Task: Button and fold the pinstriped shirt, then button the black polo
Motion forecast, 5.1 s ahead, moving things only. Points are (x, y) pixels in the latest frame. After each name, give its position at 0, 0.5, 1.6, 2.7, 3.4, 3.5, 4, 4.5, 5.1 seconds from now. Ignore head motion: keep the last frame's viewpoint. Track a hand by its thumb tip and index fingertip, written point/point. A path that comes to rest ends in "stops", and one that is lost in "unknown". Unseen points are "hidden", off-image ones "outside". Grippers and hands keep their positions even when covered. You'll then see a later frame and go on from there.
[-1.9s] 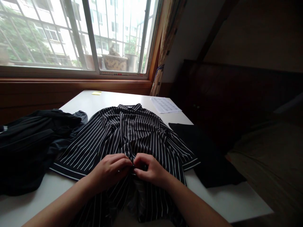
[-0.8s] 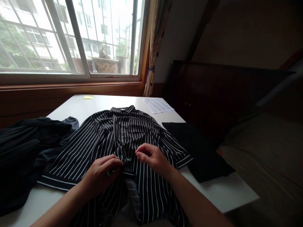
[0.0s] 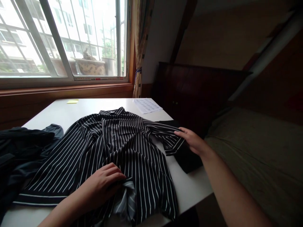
black pinstriped shirt: (115, 158) (114, 158) (116, 156) (114, 152) stops
left hand: (119, 185)/(127, 181) (118, 190)/(118, 193) (116, 173)/(119, 170) (132, 161)/(133, 162) (130, 158)/(131, 158) (130, 158)/(131, 159) (130, 162)/(133, 161) stops
right hand: (173, 133)/(174, 134) (163, 119)/(163, 117) (155, 158)/(151, 153) (142, 168)/(142, 167) (141, 171)/(142, 169) (142, 169)/(142, 169) (143, 165)/(140, 166) (146, 162)/(139, 164) (144, 163)/(140, 164)

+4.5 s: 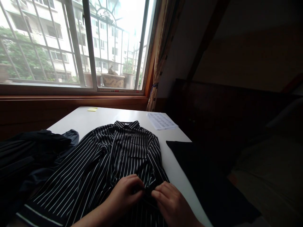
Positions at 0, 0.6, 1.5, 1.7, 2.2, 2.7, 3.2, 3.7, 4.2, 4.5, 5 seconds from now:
left hand: (141, 192)/(144, 192) (141, 192)/(144, 192) (141, 179)/(141, 180) (140, 175)/(139, 179) (142, 177)/(142, 182) (142, 179)/(142, 184) (143, 181)/(143, 185) (143, 183)/(143, 184) (144, 186)/(145, 184) (143, 188)/(145, 184) (141, 186)/(143, 183)
right hand: (160, 197)/(151, 197) (157, 198)/(152, 198) (151, 181)/(147, 184) (148, 178)/(144, 180) (148, 182)/(146, 184) (148, 184)/(145, 186) (147, 184)/(144, 187) (149, 184)/(148, 178) (149, 184)/(147, 184) (149, 185)/(145, 188) (149, 191)/(145, 188)

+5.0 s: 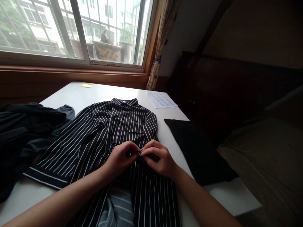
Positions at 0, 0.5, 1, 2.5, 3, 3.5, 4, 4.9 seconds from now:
right hand: (145, 158)/(141, 156) (145, 155)/(142, 155) (147, 153)/(144, 156) stops

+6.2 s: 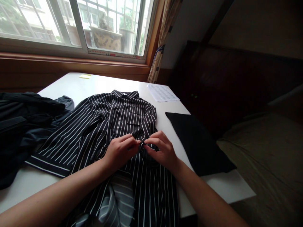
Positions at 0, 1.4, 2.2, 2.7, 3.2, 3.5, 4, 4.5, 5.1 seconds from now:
black pinstriped shirt: (124, 137) (124, 137) (125, 138) (125, 139) (129, 141) (133, 142) (133, 144) (134, 146) (136, 148)
left hand: (138, 144)/(137, 147) (141, 146)/(141, 138) (138, 142)/(144, 137) (144, 158)/(150, 155) (142, 150)/(149, 147) (100, 131)/(102, 125) (39, 173)/(43, 164) (49, 155)/(48, 146) (118, 126)/(124, 109)
right hand: (147, 146)/(145, 143) (149, 142)/(147, 141) (158, 134)/(154, 133) (146, 142)/(139, 143) (150, 141)/(153, 146) (157, 139)/(161, 144) (157, 141)/(162, 145) (156, 141)/(160, 144) (153, 141)/(156, 144)

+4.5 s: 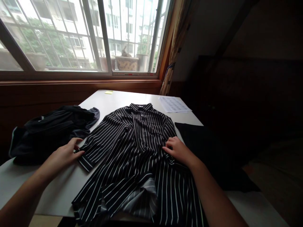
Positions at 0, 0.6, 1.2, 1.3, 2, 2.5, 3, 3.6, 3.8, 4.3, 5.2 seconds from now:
left hand: (84, 148)/(84, 141) (130, 129)/(135, 117) (141, 155)/(143, 153) (147, 163)/(148, 159) (145, 161)/(146, 159) (144, 158)/(146, 156) (143, 150)/(145, 150) (142, 149)/(144, 150) (142, 151)/(143, 151) (144, 152)/(145, 153) (145, 153)/(145, 154)
right hand: (163, 148)/(167, 151) (160, 147)/(163, 150) (162, 146)/(160, 145) (161, 148)/(158, 144) (155, 152)/(152, 150) (154, 148)/(152, 148) (152, 152)/(151, 152) (151, 155)/(148, 153) (149, 157)/(149, 155) stops

